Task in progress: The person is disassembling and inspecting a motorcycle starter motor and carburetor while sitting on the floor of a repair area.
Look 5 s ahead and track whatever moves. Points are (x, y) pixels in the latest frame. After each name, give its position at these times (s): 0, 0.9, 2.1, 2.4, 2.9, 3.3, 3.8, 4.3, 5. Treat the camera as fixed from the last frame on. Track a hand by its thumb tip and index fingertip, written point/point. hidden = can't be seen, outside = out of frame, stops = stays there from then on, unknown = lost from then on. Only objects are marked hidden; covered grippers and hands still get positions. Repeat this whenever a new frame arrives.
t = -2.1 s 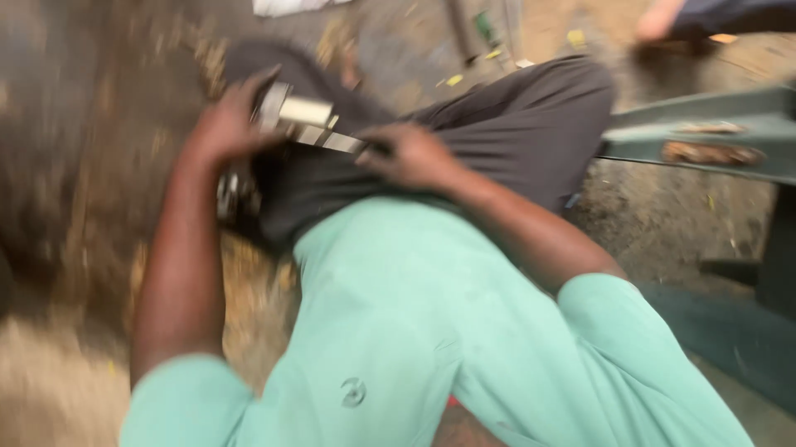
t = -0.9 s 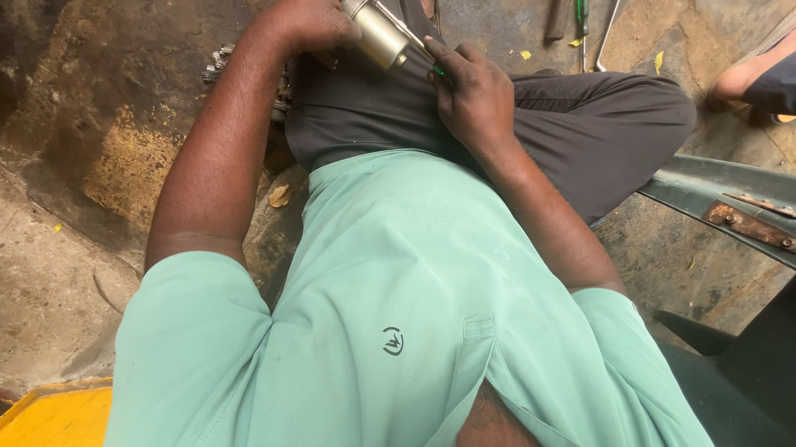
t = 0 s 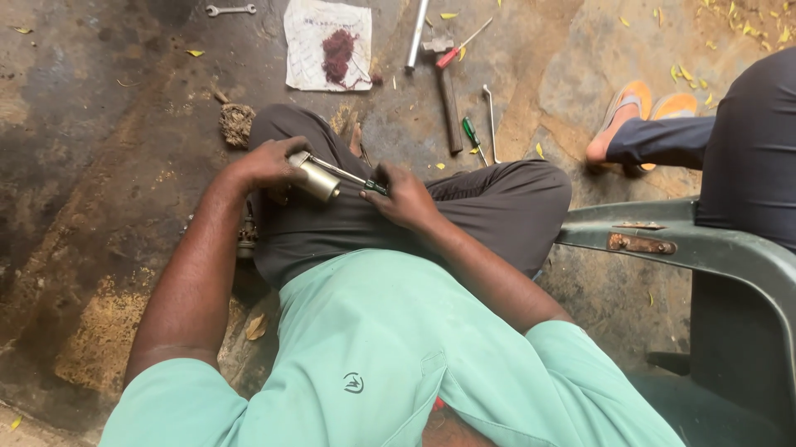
left hand: (305, 179)/(309, 146) (319, 152)/(314, 146) (319, 153)/(313, 147) (321, 155)/(315, 149) (319, 152)/(315, 149) (321, 157)/(316, 154) (322, 155)/(315, 148) (316, 155)/(309, 145) (320, 161)/(311, 159)
right hand: (363, 193)/(377, 179) (361, 191)/(372, 178) (363, 190)/(368, 200) (360, 196)/(359, 177) (366, 187)/(363, 193) stops

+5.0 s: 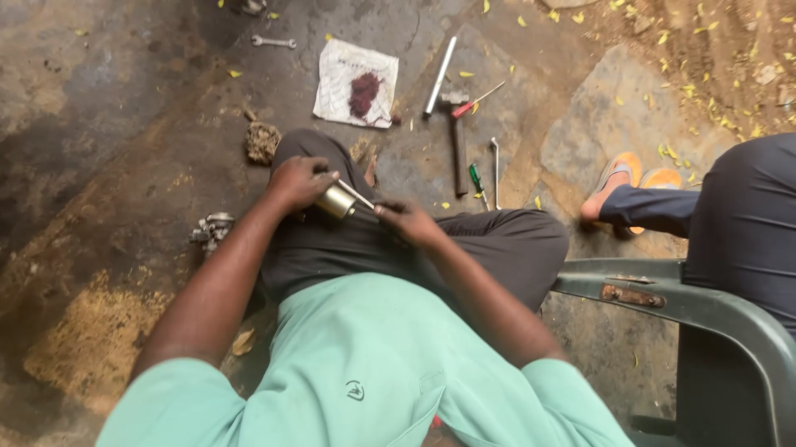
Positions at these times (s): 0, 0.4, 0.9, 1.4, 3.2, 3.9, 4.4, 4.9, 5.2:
long screwdriver with green and black handle: (373, 207) (379, 201) (354, 191) (366, 194) (359, 205) (354, 201) (371, 198) stops
left hand: (337, 174)/(327, 172) (328, 184)/(320, 184) (308, 192)/(294, 177) (342, 175)/(335, 169) unknown
right hand: (377, 210)/(374, 210) (365, 210)/(368, 212) (334, 222)/(344, 202) (342, 222)/(360, 193) (367, 218)/(359, 199) (368, 210)/(358, 197) (373, 197)/(381, 196) (378, 198)/(388, 197) (378, 198)/(387, 200)

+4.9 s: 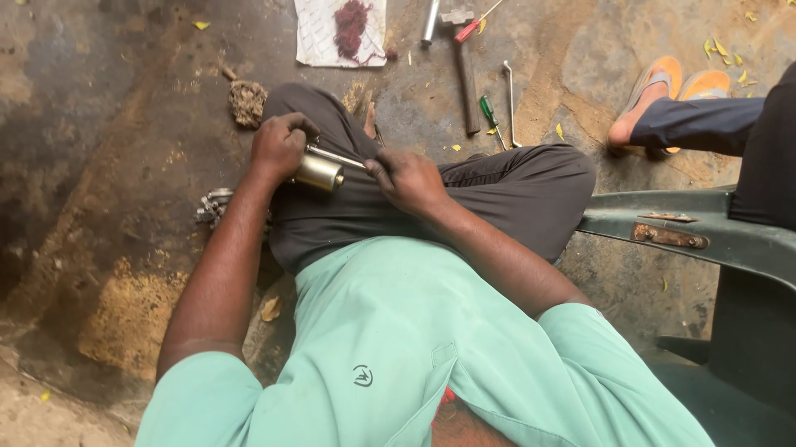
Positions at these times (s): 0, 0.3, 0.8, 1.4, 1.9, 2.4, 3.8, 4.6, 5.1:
right hand: (366, 170)/(379, 165) (367, 169)/(379, 168) (362, 176)/(378, 155) (362, 182)/(376, 157) (361, 180)/(374, 162) (361, 174)/(372, 160) (361, 172)/(374, 166) (359, 170)/(353, 167) (358, 170)/(350, 171)

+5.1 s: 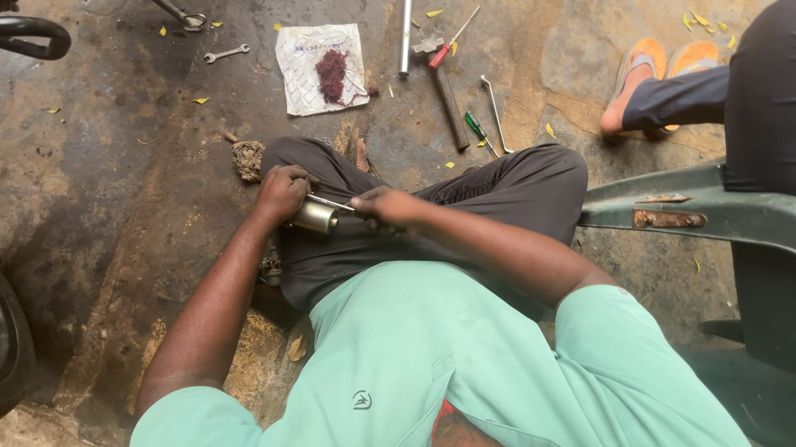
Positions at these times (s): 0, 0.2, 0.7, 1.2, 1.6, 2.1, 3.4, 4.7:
left hand: (302, 183)/(311, 186) (306, 184)/(314, 184) (298, 176)/(309, 182) (291, 180)/(299, 191) (299, 184)/(307, 189) (300, 186)/(306, 186) (303, 183)/(295, 170) unknown
right hand: (352, 206)/(347, 208) (357, 217)/(358, 202) (348, 201)/(339, 198) (366, 219)/(335, 201) (353, 222)/(341, 207) (350, 210)/(345, 199) (358, 211)/(361, 207) (361, 217)/(356, 200)

